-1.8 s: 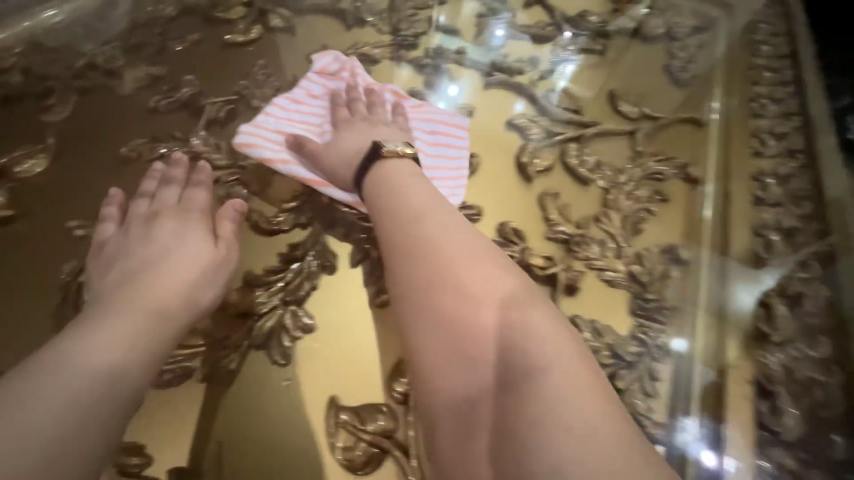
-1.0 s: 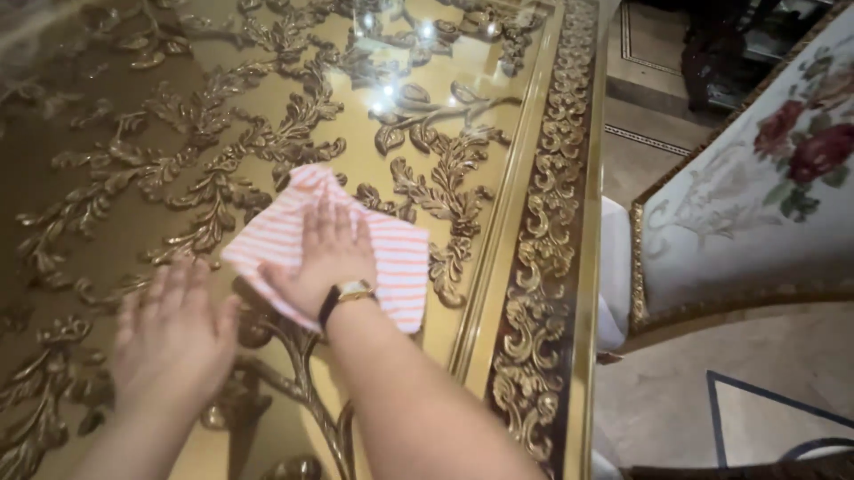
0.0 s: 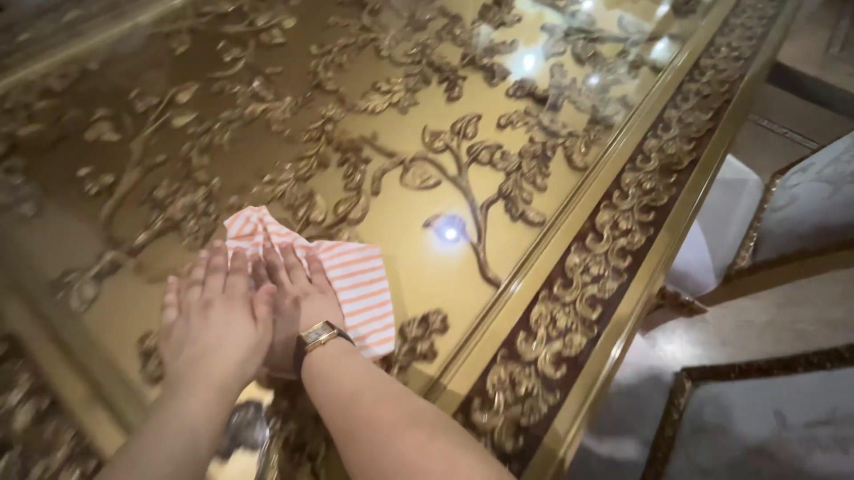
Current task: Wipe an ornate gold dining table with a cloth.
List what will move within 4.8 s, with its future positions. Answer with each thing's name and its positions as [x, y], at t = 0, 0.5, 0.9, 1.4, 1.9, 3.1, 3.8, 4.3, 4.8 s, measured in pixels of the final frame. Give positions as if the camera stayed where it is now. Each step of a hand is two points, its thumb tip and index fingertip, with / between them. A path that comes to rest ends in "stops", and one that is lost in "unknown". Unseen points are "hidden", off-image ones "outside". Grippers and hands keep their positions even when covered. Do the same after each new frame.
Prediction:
orange and white striped cloth: [307, 280] [311, 422] [384, 419] [472, 330] [534, 252] [453, 162] [298, 356] outside outside
left hand: [267, 289]/[235, 247] [269, 444]/[232, 393] [350, 423]/[323, 370] [451, 332]/[427, 285] [514, 252]/[495, 212] [386, 201]/[364, 165] [234, 411]/[196, 368] outside outside
right hand: [250, 333]/[258, 252] [252, 472]/[250, 390] [336, 454]/[338, 378] [442, 338]/[440, 286] [510, 254]/[509, 211] [401, 174]/[428, 126] [239, 421]/[239, 330] outside outside

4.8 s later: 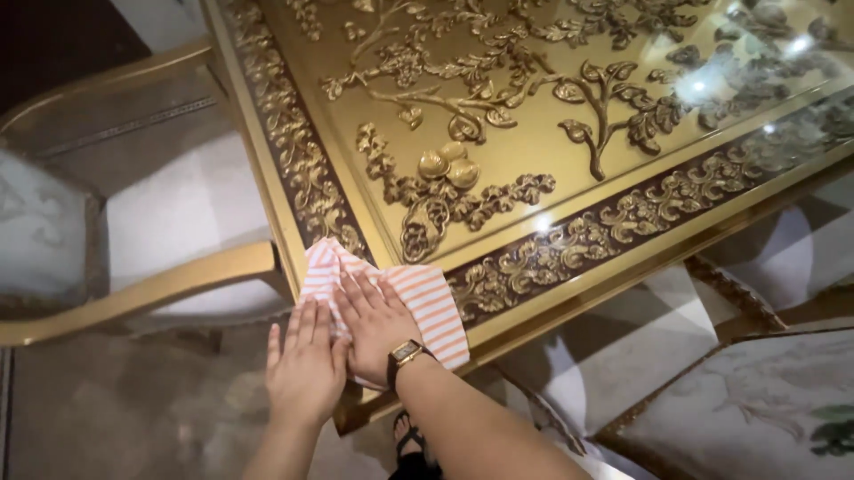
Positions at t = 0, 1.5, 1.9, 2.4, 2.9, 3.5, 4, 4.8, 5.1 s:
orange and white striped cloth: [380, 309] outside outside outside outside outside outside outside outside
left hand: [343, 339]/[322, 305] outside outside outside outside outside outside outside outside
right hand: [347, 341]/[341, 286] outside outside outside outside outside outside outside outside

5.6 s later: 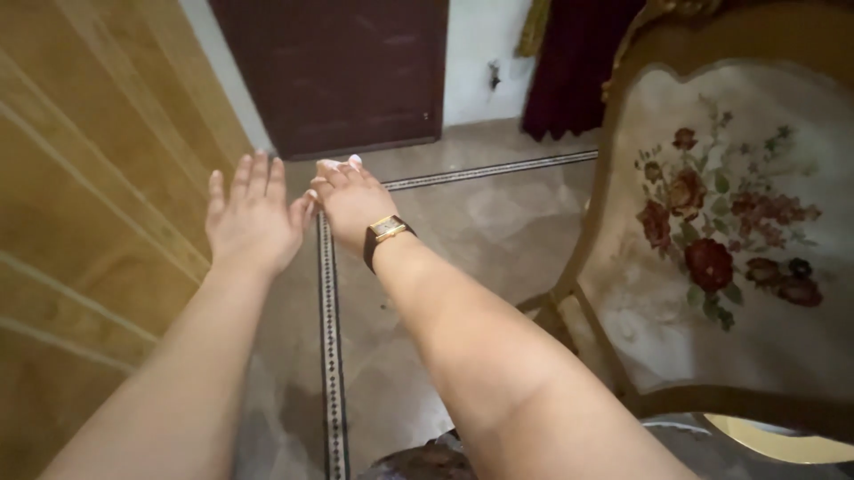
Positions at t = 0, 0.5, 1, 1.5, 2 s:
orange and white striped cloth: [338, 171] [376, 96] [423, 51] [459, 9] outside
left hand: [304, 197]/[274, 156] [351, 114]/[332, 82] [399, 65]/[382, 37] [433, 15]/outside outside
right hand: [322, 200]/[317, 181] [366, 113]/[360, 99] [414, 70]/[408, 59] [446, 20]/[447, 11] [470, 2]/outside

